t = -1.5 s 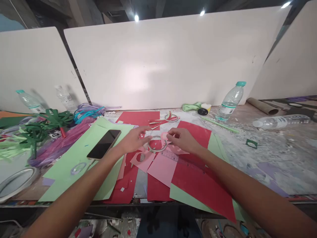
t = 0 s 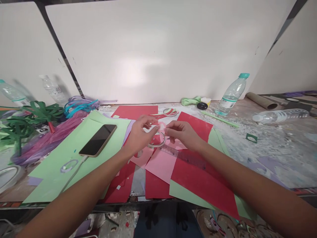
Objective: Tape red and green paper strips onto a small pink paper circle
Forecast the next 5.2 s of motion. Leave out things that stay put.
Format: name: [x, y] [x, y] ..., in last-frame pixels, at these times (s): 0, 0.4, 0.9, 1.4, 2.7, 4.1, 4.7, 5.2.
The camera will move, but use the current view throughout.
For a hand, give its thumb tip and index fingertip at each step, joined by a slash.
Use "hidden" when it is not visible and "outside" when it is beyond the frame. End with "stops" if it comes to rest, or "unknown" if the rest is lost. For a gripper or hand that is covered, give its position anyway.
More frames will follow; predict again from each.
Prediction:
left hand: [160, 126]/[159, 123] [163, 130]/[166, 130] [162, 130]/[165, 131] [162, 131]/[164, 131] [163, 131]/[165, 133] [159, 123]/[161, 126] [162, 129]/[163, 129] [163, 128]/[164, 130]

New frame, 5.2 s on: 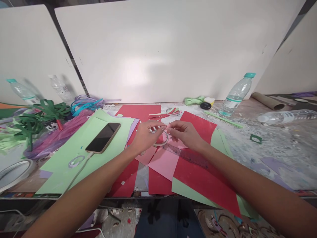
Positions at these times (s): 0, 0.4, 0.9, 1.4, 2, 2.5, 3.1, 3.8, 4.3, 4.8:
left hand: [166, 127]/[167, 129] [159, 122]/[160, 125] [166, 127]/[163, 127] [153, 120]/[152, 117] [164, 124]/[163, 130] [167, 128]/[168, 127] [166, 127]/[167, 131] [156, 119]/[158, 124] [166, 122]/[165, 130] [165, 127]/[164, 133]
right hand: [167, 129]/[167, 133] [167, 129]/[168, 132] [168, 129]/[169, 132] [168, 129]/[169, 133] [167, 130]/[168, 133] [167, 129]/[167, 134] [167, 130]/[166, 135] [170, 124]/[171, 130] [168, 131]/[168, 135] [168, 130]/[168, 134]

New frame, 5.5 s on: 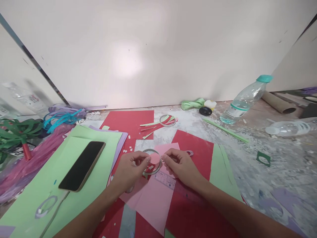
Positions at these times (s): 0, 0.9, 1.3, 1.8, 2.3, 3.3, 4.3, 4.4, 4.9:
small pink paper circle: [155, 159] [129, 128] [135, 133] [147, 145] [150, 152] [153, 156] [152, 156] [153, 156] [122, 142]
red paper strip: hidden hidden [159, 110] [174, 177] [166, 186] [165, 189] [153, 194] [152, 194] [136, 176]
left hand: [151, 157]/[151, 163] [126, 131]/[129, 135] [132, 135]/[135, 137] [146, 150]/[145, 148] [151, 160]/[149, 156] [155, 165]/[157, 157] [155, 164]/[155, 150] [156, 165]/[156, 152] [127, 145]/[130, 147]

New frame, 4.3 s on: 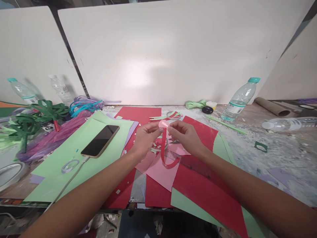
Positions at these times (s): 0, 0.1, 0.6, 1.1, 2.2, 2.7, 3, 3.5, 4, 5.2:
small pink paper circle: [163, 124] [164, 124] [143, 108] [138, 101] [159, 117] [159, 117] [159, 118] [160, 117] [160, 119] [140, 111]
red paper strip: [163, 153] [162, 154] [151, 135] [138, 125] [156, 136] [157, 136] [159, 136] [158, 136] [158, 137] [118, 139]
red paper strip: hidden hidden [166, 119] hidden [169, 133] [166, 134] [167, 135] [166, 135] [166, 137] [121, 149]
left hand: [166, 129]/[165, 123] [167, 129]/[166, 124] [147, 110]/[148, 114] [142, 103]/[142, 104] [161, 122]/[163, 127] [161, 123]/[162, 129] [161, 123]/[162, 129] [162, 122]/[163, 129] [163, 123]/[163, 130] [142, 119]/[142, 119]
right hand: [168, 129]/[168, 132] [169, 127]/[169, 131] [170, 116]/[169, 117] [157, 125]/[154, 124] [162, 122]/[163, 126] [162, 122]/[164, 127] [162, 123]/[165, 127] [162, 122]/[166, 127] [161, 124]/[166, 129] [153, 127]/[151, 126]

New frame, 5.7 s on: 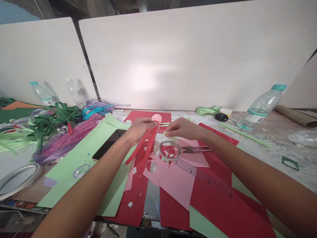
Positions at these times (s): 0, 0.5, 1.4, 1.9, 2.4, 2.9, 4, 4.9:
small pink paper circle: [157, 118] [170, 123] [174, 124] [174, 124] [173, 125] [173, 126] [156, 117] [173, 127]
red paper strip: [138, 147] [154, 154] [159, 154] [158, 154] [155, 157] [152, 158] [134, 146] hidden
red paper strip: [148, 149] [159, 158] [166, 159] [165, 159] [165, 160] [160, 157] [142, 148] [148, 155]
light green paper strip: [166, 132] [180, 144] [180, 144] [180, 145] [179, 146] [176, 146] [149, 155] [163, 161]
left hand: [160, 124]/[159, 125] [173, 128]/[172, 133] [175, 129]/[176, 136] [175, 130]/[174, 137] [178, 131]/[176, 137] [177, 131]/[176, 135] [159, 123]/[155, 125] [176, 132]/[173, 138]
right hand: [166, 133]/[171, 139] [177, 130]/[176, 134] [178, 129]/[180, 135] [177, 130]/[182, 135] [176, 131]/[182, 136] [176, 131]/[177, 135] [161, 126]/[162, 127] [179, 135]/[180, 141]

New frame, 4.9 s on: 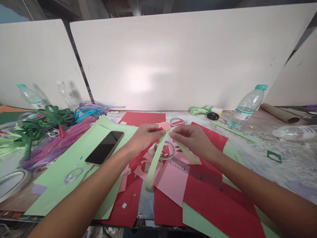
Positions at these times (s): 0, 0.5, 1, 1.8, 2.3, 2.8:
red paper strip: [141, 156] [145, 160] [148, 158] [145, 161] [143, 163] [148, 159]
light green paper strip: [156, 160] [158, 171] [161, 174] [152, 166] [150, 166] [153, 163]
light green paper strip: [185, 149] [196, 171] [190, 159] [187, 163] [183, 163] [187, 159]
left hand: [167, 131]/[165, 137] [171, 135]/[167, 143] [172, 137]/[160, 143] [173, 135]/[161, 142] [170, 136]/[164, 143] [173, 137]/[167, 140]

